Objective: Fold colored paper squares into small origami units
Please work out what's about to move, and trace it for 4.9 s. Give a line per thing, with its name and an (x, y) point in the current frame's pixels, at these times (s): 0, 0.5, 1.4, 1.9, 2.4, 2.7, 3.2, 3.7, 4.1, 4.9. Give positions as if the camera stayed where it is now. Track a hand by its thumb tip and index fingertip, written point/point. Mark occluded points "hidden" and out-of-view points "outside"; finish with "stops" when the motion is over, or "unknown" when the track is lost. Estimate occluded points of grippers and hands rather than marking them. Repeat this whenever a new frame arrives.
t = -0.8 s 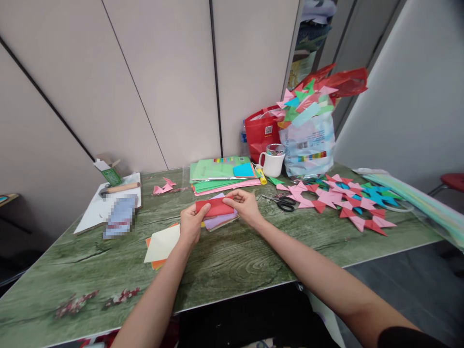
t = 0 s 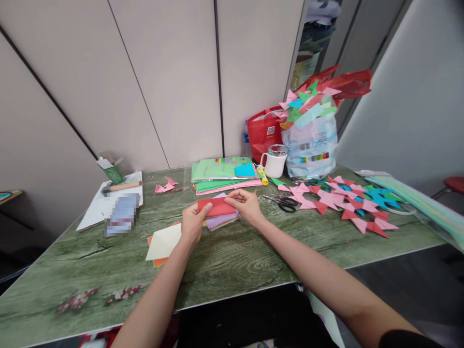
left hand: (214, 205)/(213, 204) (216, 208)/(216, 206) (220, 210)/(219, 208) (219, 210)/(219, 208) (213, 205)/(213, 204) (211, 203)/(211, 203) (212, 204)/(211, 203) (213, 205)/(213, 203) (219, 210)/(218, 209) (225, 213)/(223, 217)
right hand: (225, 201)/(228, 199) (223, 205)/(223, 202) (222, 206)/(222, 206) (223, 205)/(222, 206) (222, 209)/(222, 197) (223, 210)/(224, 197) (223, 210)/(226, 198) (224, 202)/(226, 199) (222, 206)/(223, 207) (226, 199)/(227, 200)

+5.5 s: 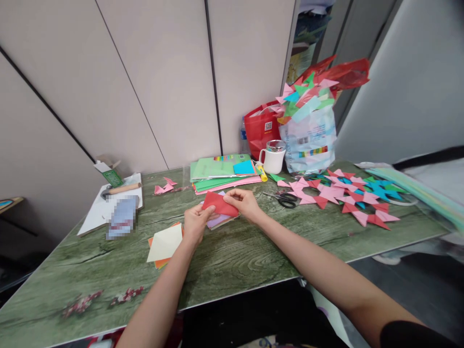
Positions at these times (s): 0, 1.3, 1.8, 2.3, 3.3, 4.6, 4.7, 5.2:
red paper square: (220, 205) (221, 211) (219, 202) (220, 203) (204, 195) (213, 199) (215, 203) (218, 199)
left hand: (217, 207)/(216, 205) (219, 212)/(221, 204) (214, 206)/(215, 198) (214, 207)/(215, 198) (202, 200)/(198, 192) (206, 203)/(202, 190) (211, 205)/(205, 189) (211, 205)/(211, 200)
right hand: (224, 199)/(225, 200) (223, 203)/(224, 204) (220, 214)/(220, 197) (221, 214)/(220, 204) (222, 201)/(221, 192) (223, 194)/(218, 186) (225, 194)/(226, 181) (223, 199)/(226, 190)

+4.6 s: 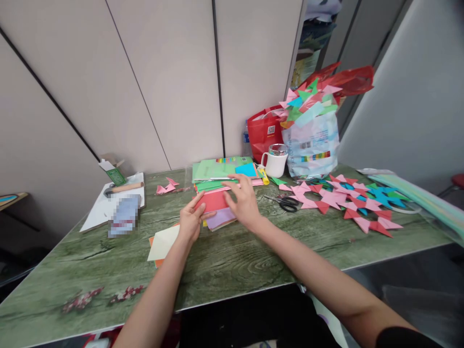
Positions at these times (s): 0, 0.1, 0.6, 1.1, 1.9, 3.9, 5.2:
red paper square: (215, 200) (216, 204) (219, 200) (216, 200) (211, 198) (223, 190) (223, 190)
left hand: (208, 204)/(204, 191) (212, 206)/(207, 190) (212, 206)/(212, 201) (211, 206)/(211, 209) (202, 200)/(203, 204) (143, 190)/(143, 181) (102, 202)/(97, 187)
right hand: (225, 196)/(221, 187) (227, 195)/(228, 182) (225, 200)/(228, 192) (220, 210)/(224, 199) (221, 207)/(221, 193) (225, 193)/(225, 192) (225, 193)/(224, 193)

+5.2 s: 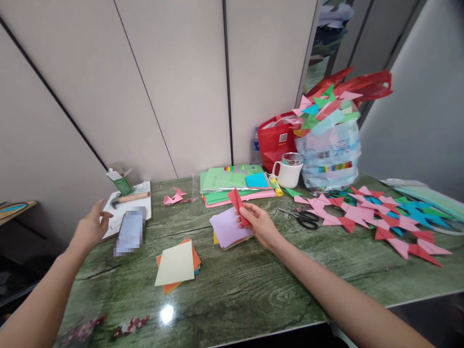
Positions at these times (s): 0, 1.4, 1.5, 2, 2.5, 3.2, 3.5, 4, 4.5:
left hand: (109, 215)/(104, 199) (128, 253)/(109, 224) (127, 253)/(109, 224) (128, 247)/(112, 229) unknown
right hand: (241, 209)/(239, 208) (239, 212)/(238, 210) (239, 212)/(238, 210) (239, 212)/(238, 210) (239, 212)/(237, 211) (237, 217)/(235, 209) (235, 223)/(234, 212) (244, 209)/(246, 201) (250, 204)/(254, 195)

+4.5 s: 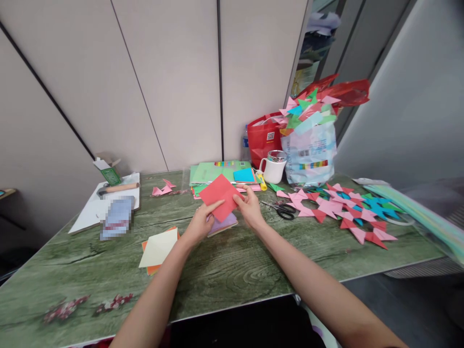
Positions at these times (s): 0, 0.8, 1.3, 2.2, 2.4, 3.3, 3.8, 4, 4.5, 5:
left hand: (215, 217)/(225, 201) (219, 207)/(192, 187) (217, 206)/(217, 200) (217, 205)/(217, 201) (217, 205)/(217, 201) (219, 210)/(218, 206) (222, 209)/(220, 207) (220, 208)/(218, 205) (218, 208)/(216, 205) (212, 203)/(205, 194)
right hand: (232, 195)/(237, 187) (219, 215)/(221, 196) (220, 214)/(222, 200) stops

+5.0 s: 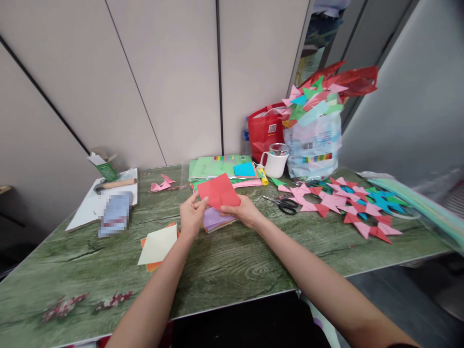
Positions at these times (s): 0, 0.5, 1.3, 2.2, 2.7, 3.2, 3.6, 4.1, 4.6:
left hand: (211, 198)/(204, 189) (222, 204)/(223, 194) (214, 201)/(214, 190) (221, 204)/(216, 190) (220, 204)/(216, 190) (220, 204)/(216, 189) (220, 205)/(215, 190) (218, 202)/(216, 190) (216, 201)/(215, 192)
right hand: (222, 208)/(220, 198) (221, 202)/(232, 191) (220, 205)/(222, 205) (223, 200)/(223, 196) stops

